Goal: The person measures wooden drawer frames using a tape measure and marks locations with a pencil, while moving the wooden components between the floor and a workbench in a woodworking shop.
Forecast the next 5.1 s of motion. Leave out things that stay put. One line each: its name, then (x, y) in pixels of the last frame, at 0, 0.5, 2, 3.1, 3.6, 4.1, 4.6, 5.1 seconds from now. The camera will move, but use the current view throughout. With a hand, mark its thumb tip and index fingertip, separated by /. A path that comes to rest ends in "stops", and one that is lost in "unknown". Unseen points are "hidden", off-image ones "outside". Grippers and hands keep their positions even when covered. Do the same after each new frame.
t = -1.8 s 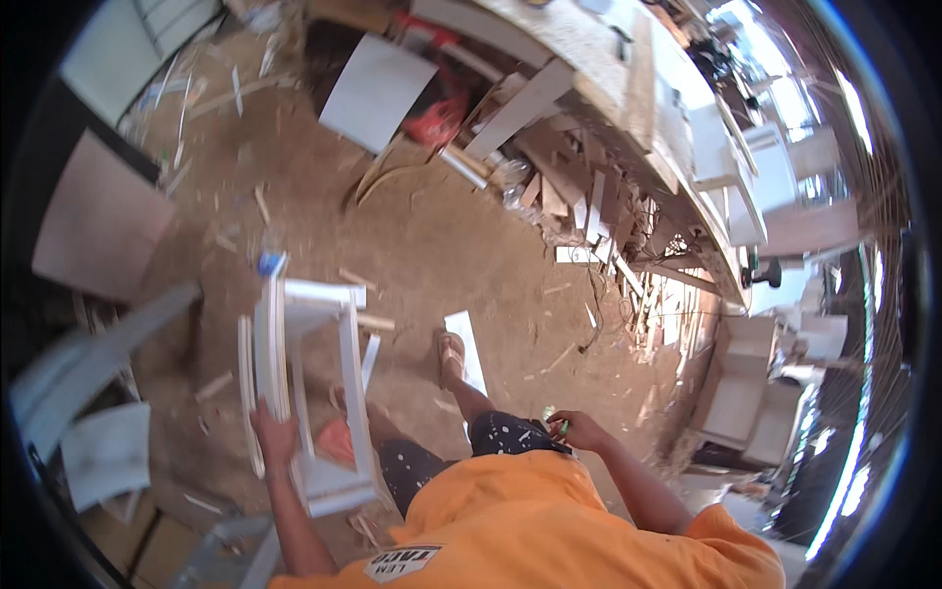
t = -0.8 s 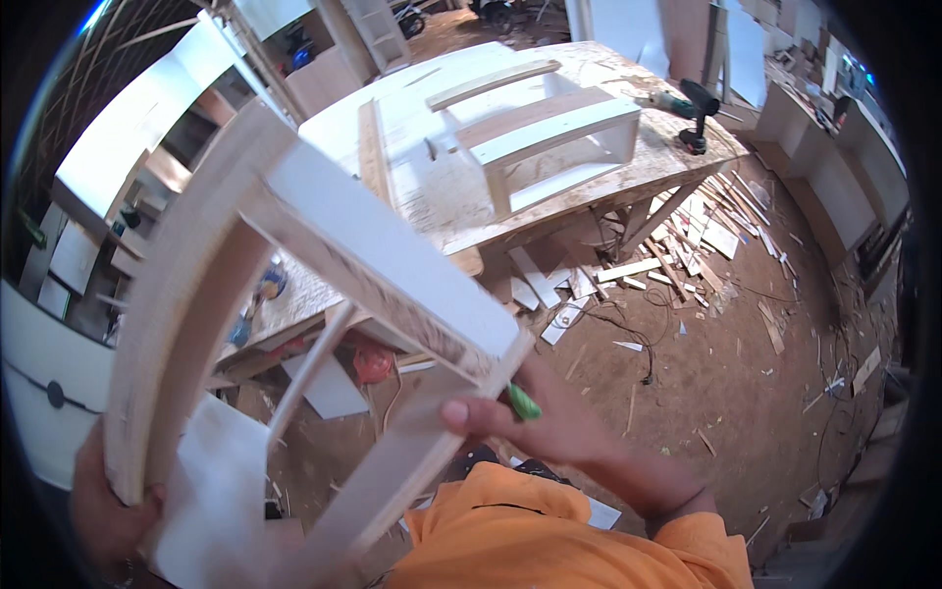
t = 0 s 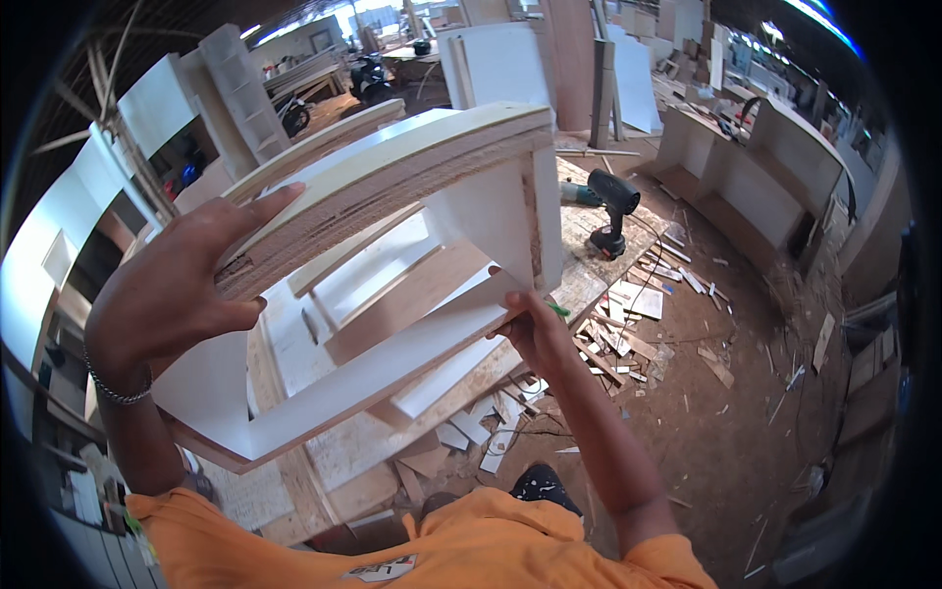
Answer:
white plywood drawer frame: (375, 272) (413, 217) (422, 279) (351, 257) stops
yellow tape measure: (157, 554) (157, 554) (157, 554) (157, 554) (157, 554) (157, 554) (163, 547) (120, 523)
green pencil: (556, 309) (550, 228) (538, 267) hidden hidden hidden hidden hidden
left hand: (244, 313)/(288, 186) (372, 197)/(394, 128) (403, 277)/(386, 214) (283, 468)/(279, 463) outside unknown
right hand: (512, 292)/(495, 282) (522, 216)/(515, 228) (528, 264)/(531, 258) (499, 379)/(501, 368) (434, 486)/(442, 482) (383, 541)/(395, 540) outside outside

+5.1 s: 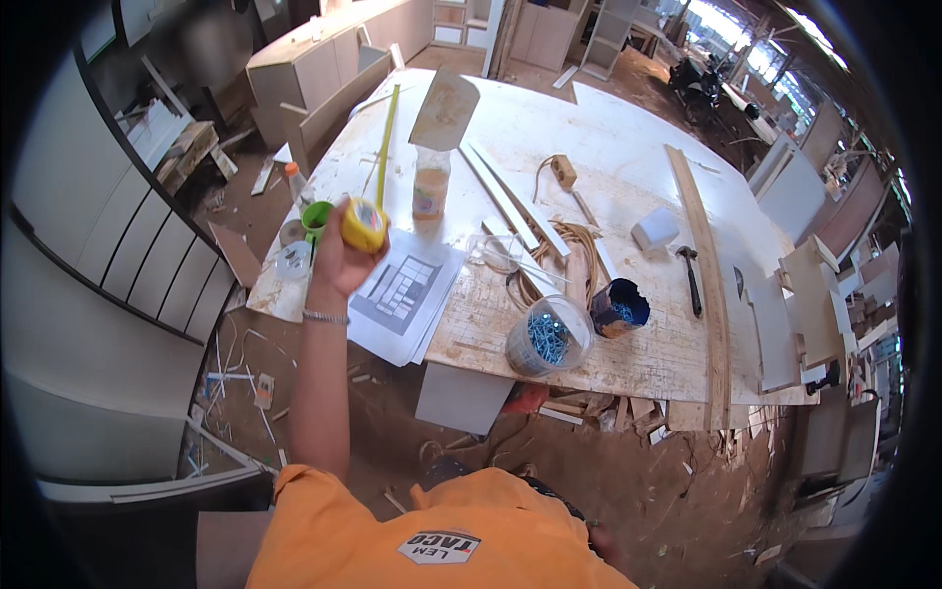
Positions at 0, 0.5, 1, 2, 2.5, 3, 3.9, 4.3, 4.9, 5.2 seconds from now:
yellow tape measure: (364, 225) outside (778, 475) (778, 515) (827, 431) (826, 392) (823, 346) (828, 350) (817, 349) (820, 340)
green pencil: hidden hidden (736, 485) (771, 527) (808, 443) (812, 388) hidden hidden hidden (737, 462)
left hand: (344, 197)/(374, 203) outside (780, 490)/(775, 451) (767, 452)/(763, 456) (807, 397)/(806, 389) (764, 408)/(764, 409) (805, 393)/(801, 390) (816, 380)/(810, 378) (813, 361)/(806, 356) (818, 356)/(811, 349)
right hand: (585, 526)/(580, 530) (621, 508)/(618, 506) (777, 493)/(782, 455) (771, 527)/(770, 510) (815, 447)/(816, 426) (827, 393)/(823, 386) (809, 322)/(807, 313) (817, 326)/(815, 317) (791, 441)/(790, 439) (730, 486)/(727, 486)

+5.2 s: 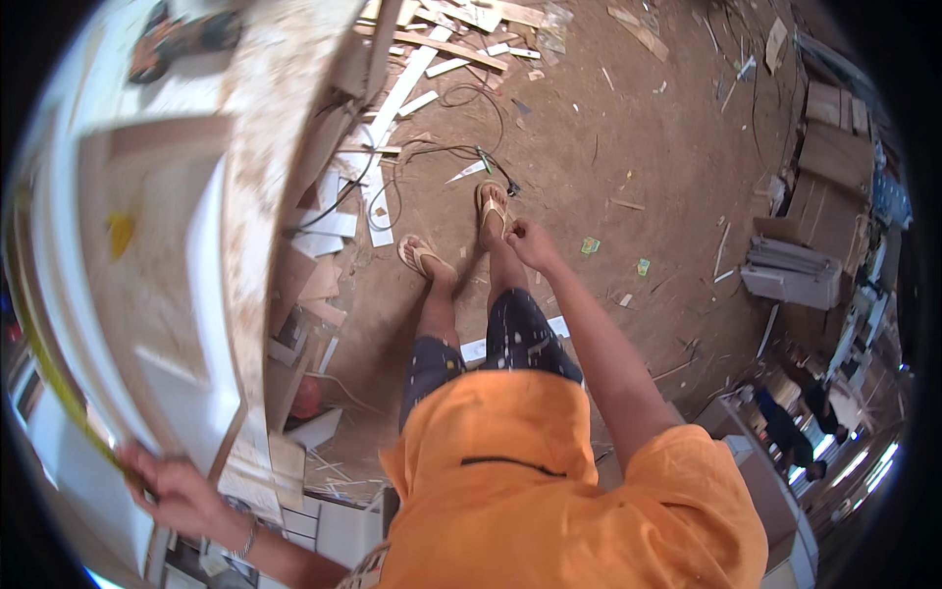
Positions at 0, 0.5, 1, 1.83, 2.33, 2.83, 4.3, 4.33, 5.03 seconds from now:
yellow tape measure: (59, 383) hidden hidden hidden (65, 432) (29, 291) hidden hidden (110, 285)
green pencil: (484, 159) (484, 154) (487, 156) (196, 442) (212, 505) (223, 558) hidden hidden hidden
right hand: (509, 236)/(510, 232) (482, 174)/(480, 170) (483, 172)/(483, 173) (200, 524)/(172, 523) (220, 526)/(205, 512) (244, 561)/(223, 544) (38, 219)/(30, 221) (45, 195)/(37, 197) unknown

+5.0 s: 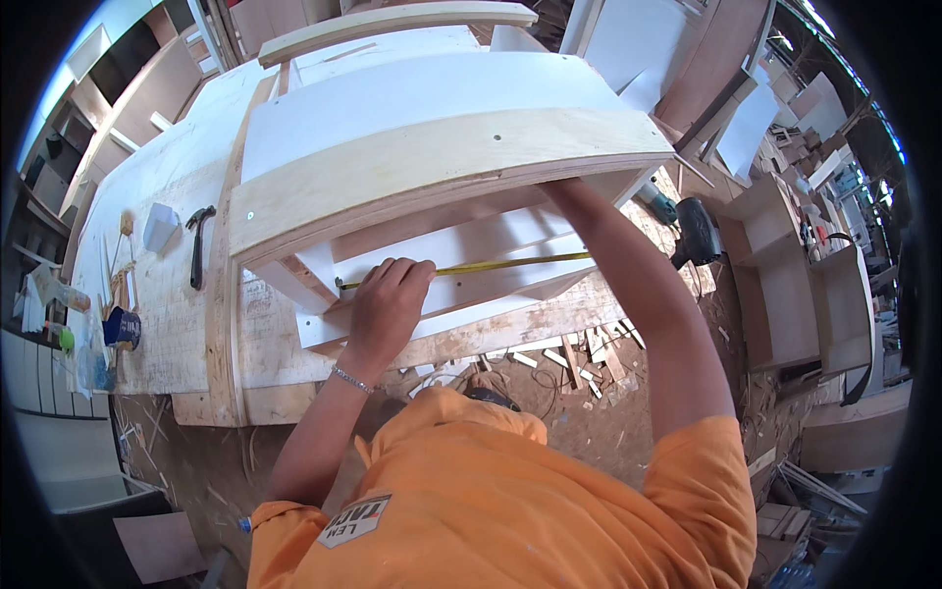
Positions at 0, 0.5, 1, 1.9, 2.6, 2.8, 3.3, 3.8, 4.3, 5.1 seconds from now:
yellow tape measure: (515, 262) (481, 237) (458, 250) (435, 194) (432, 196) (429, 196) (415, 204) stops
green pencil: hidden hidden (518, 236) (471, 256) (471, 256) (471, 257) (450, 288) (417, 297) stops
left hand: (429, 281)/(429, 275) (425, 262)/(426, 257) (420, 266)/(426, 254) (366, 266)/(369, 261) (381, 273)/(379, 264) (378, 266)/(378, 259) stops
right hand: (507, 151)/(504, 130) (509, 139)/(511, 119) (483, 224)/(473, 213) (461, 258)/(447, 249) (466, 261)/(450, 252) (462, 257)/(447, 248) (414, 296)/(406, 289) (385, 300)/(382, 287) stops

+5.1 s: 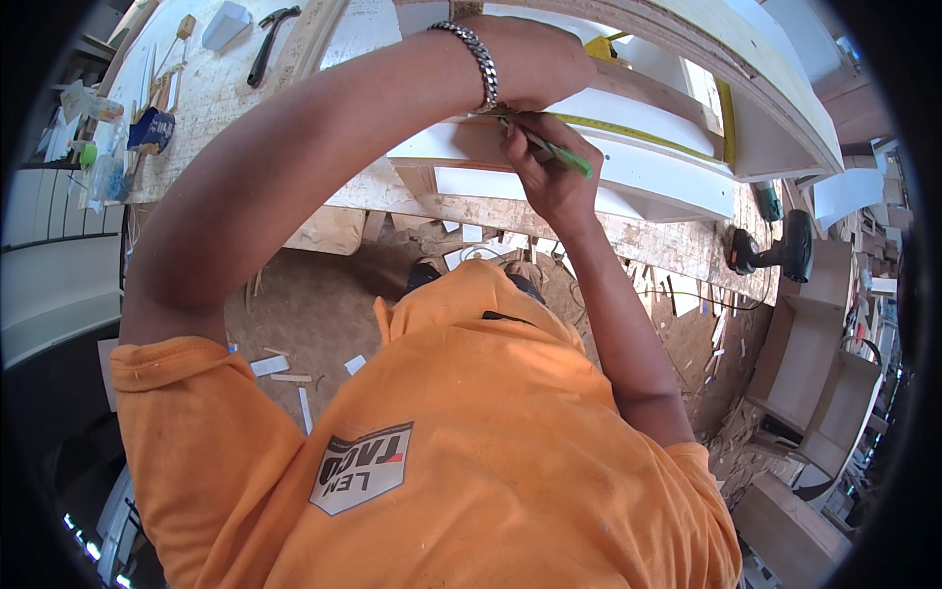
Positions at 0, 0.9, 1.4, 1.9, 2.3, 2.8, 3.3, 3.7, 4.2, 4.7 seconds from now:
yellow tape measure: (599, 49) (601, 49) (602, 49) (603, 49) (607, 50) (640, 57) (797, 200) (778, 218) (817, 243) (853, 271)
green pencil: (551, 147) (548, 148) (545, 149) (546, 148) (549, 148) (655, 183) (807, 381) (789, 538) hidden hidden
left hand: (522, 89)/(521, 86) (523, 88)/(525, 89) (519, 92)/(525, 90) (520, 90)/(524, 89) (525, 89)/(527, 86) (545, 161)/(553, 150) (676, 237)/(677, 222) (683, 121)/(692, 137) (688, 151)/(684, 135) (652, 88)/(636, 71)
right hand: (511, 134)/(513, 121) (511, 135)/(513, 122) (510, 134)/(513, 120) (510, 130)/(515, 119) (512, 133)/(513, 125) (638, 172)/(636, 147) (839, 339)/(837, 310) (836, 526)/(859, 485) unknown

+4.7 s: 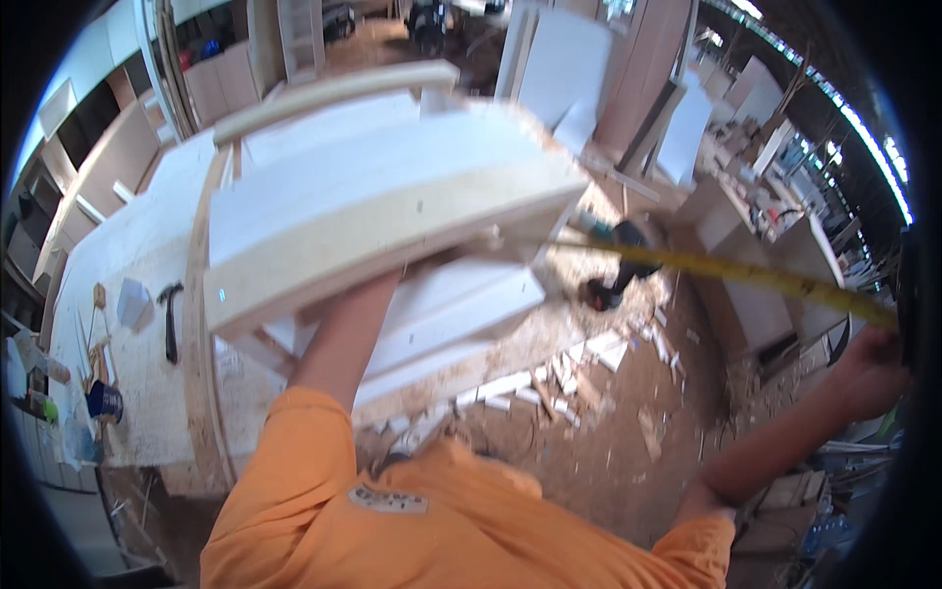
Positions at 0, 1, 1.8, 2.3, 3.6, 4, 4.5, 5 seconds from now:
yellow tape measure: (633, 253) (442, 273) (188, 507) (163, 517) (139, 468) (148, 477) (146, 472) (148, 469)
green pencil: hidden hidden (607, 315) (588, 287) (549, 283) stops
left hand: (435, 245)/(421, 238) (474, 255)/(462, 246) (203, 513)/(199, 499) (168, 501)/(166, 511) (148, 460)/(143, 468) (155, 465)/(152, 474) (149, 455)/(149, 465) (149, 455)/(149, 465)

